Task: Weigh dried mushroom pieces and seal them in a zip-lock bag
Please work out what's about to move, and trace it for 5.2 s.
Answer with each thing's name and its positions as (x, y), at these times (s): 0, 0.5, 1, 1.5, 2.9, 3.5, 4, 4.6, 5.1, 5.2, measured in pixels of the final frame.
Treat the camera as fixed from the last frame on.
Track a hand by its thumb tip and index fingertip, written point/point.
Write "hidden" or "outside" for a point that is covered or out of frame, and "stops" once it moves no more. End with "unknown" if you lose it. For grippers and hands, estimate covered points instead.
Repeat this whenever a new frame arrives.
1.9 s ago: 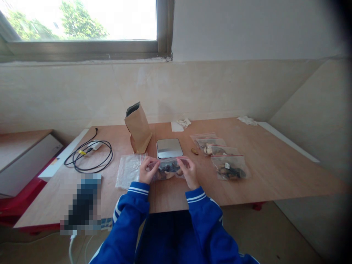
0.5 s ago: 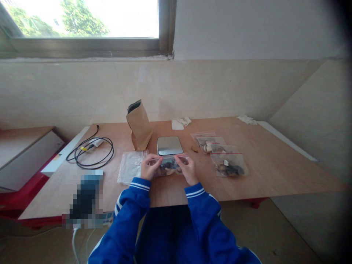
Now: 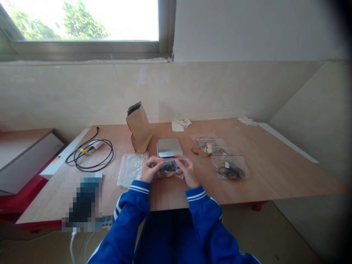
right hand: (176, 161)/(175, 157) (174, 162)/(174, 163) (168, 163)/(167, 160) (166, 160)/(166, 163) (165, 161)/(166, 163) (169, 161)/(168, 165) (168, 162)/(167, 163) (172, 161)/(170, 166) (178, 164)/(178, 159) (180, 163)/(181, 158)

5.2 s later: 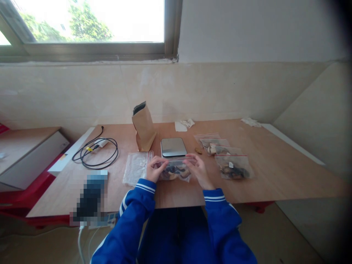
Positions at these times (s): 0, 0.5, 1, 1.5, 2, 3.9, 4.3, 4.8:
clear zip-lock bag of dried mushroom pieces: (174, 170) (174, 171) (173, 170) (172, 169) (172, 170) hidden (200, 140) (198, 141)
left hand: (168, 163)/(168, 163) (167, 162)/(167, 162) (167, 162)/(166, 162) (170, 164)/(169, 162) (169, 164)/(168, 165) (152, 155)/(170, 157) (156, 157)/(168, 163) (149, 149)/(144, 144)
right hand: (184, 162)/(185, 157) (179, 163)/(179, 162) (177, 163)/(175, 161) (175, 162)/(175, 163) (172, 163)/(171, 164) unknown

